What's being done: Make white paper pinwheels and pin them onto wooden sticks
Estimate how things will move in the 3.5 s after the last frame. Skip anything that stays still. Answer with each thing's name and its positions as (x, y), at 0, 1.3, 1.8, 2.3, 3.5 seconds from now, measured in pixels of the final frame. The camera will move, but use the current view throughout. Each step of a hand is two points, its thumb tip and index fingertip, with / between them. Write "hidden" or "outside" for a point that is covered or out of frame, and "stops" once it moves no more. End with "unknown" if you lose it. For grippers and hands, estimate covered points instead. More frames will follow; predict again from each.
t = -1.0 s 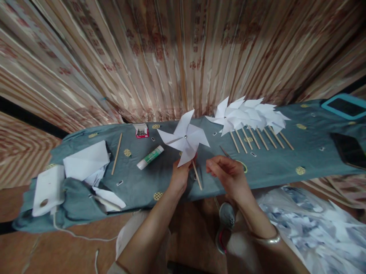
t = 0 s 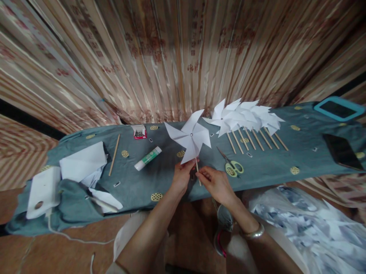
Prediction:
white paper pinwheel on a wooden stick: (192, 139) (218, 119) (218, 123) stops
left hand: (198, 159)/(198, 158) (204, 170)/(204, 169) (205, 170)/(205, 169) (204, 171)/(205, 169) (188, 178)/(191, 182)
right hand: (197, 173)/(198, 179) (226, 143)/(229, 145) (225, 144)/(227, 146) (226, 146)/(230, 146) (192, 168)/(189, 168)

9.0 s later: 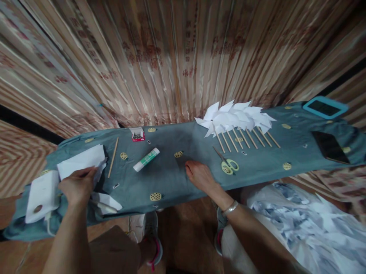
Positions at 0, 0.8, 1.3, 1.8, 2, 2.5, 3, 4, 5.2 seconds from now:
square white paper sheet: (82, 161) (83, 161) (84, 161) (84, 161) (84, 161) (85, 161) (87, 160) (180, 173) (183, 173)
scissors with light green handles: (226, 163) (226, 163) (226, 163) (226, 163) (226, 163) (226, 163) (226, 163) (226, 163) (222, 171)
right hand: (188, 167)/(186, 168) (189, 167)/(186, 168) (189, 167)/(186, 168) (189, 167)/(186, 168) (188, 167)/(186, 168) (188, 167)/(186, 168) (188, 168)/(187, 169) (200, 166)/(197, 167) (226, 175)/(225, 171)

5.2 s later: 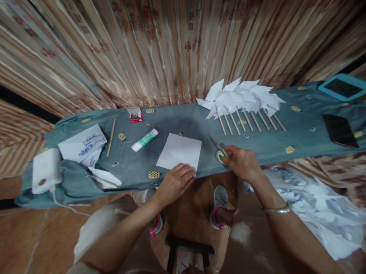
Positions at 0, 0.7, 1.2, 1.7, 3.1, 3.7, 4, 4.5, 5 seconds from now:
square white paper sheet: (181, 153) (179, 153) (179, 153) (179, 153) (180, 150) (180, 149) (179, 150) (178, 149) (170, 148)
square white paper sheet: hidden hidden hidden hidden hidden hidden (189, 167) (189, 167) (182, 156)
scissors with light green handles: (220, 152) (212, 158) (212, 150) (212, 149) (220, 147) stops
left hand: (194, 180)/(196, 177) (193, 174)/(193, 176) (221, 223)/(233, 230) (203, 211)/(205, 208) (185, 163)/(185, 164) (185, 163)/(184, 164) (185, 162)/(184, 163) (182, 166)/(186, 164) (162, 151)/(161, 157)
right hand: (224, 156)/(224, 153) (213, 160)/(213, 157) (214, 153)/(216, 150) (214, 154)/(215, 149) (203, 158)/(200, 154) (194, 161)/(192, 162) (193, 163)/(191, 165) (193, 165)/(190, 165) (191, 168)/(189, 162)

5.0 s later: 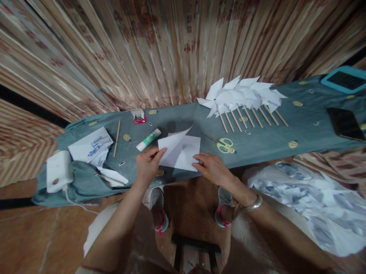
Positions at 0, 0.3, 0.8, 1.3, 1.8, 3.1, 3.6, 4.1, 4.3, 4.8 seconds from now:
square white paper sheet: (173, 145) (159, 140) (155, 136) (131, 140) (130, 140) (123, 144) (115, 144) (118, 144) stops
left hand: (166, 149)/(165, 155) (155, 146)/(151, 159) (140, 148)/(144, 144) (133, 156)/(133, 147) (132, 157)/(131, 148) (126, 158)/(120, 151) (125, 157)/(111, 150) (134, 164)/(116, 152) (158, 170)/(154, 157) (179, 167)/(183, 164)
right hand: (194, 165)/(192, 160) (196, 170)/(194, 167) stops

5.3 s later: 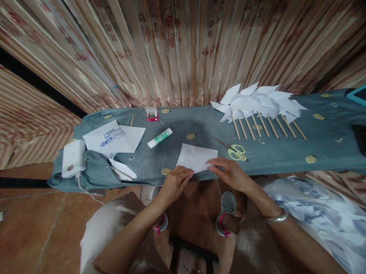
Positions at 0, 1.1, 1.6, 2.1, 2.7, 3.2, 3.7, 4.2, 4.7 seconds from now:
square white paper sheet: (196, 158) (189, 157) (186, 157) stops
left hand: (192, 176)/(197, 173) (180, 170)/(184, 171) (176, 168)/(177, 159) (177, 169)/(178, 162) (187, 177)/(190, 164) (188, 178)/(189, 163) (188, 178)/(190, 163) (190, 179)/(192, 165) (188, 179)/(192, 166)
right hand: (209, 167)/(205, 166) (201, 162)/(201, 165) (196, 153)/(198, 157) (194, 151)/(195, 153) (194, 151)/(195, 153) (194, 150)/(195, 153) (194, 150)/(195, 153) (194, 150)/(194, 152) (192, 153)/(195, 145)

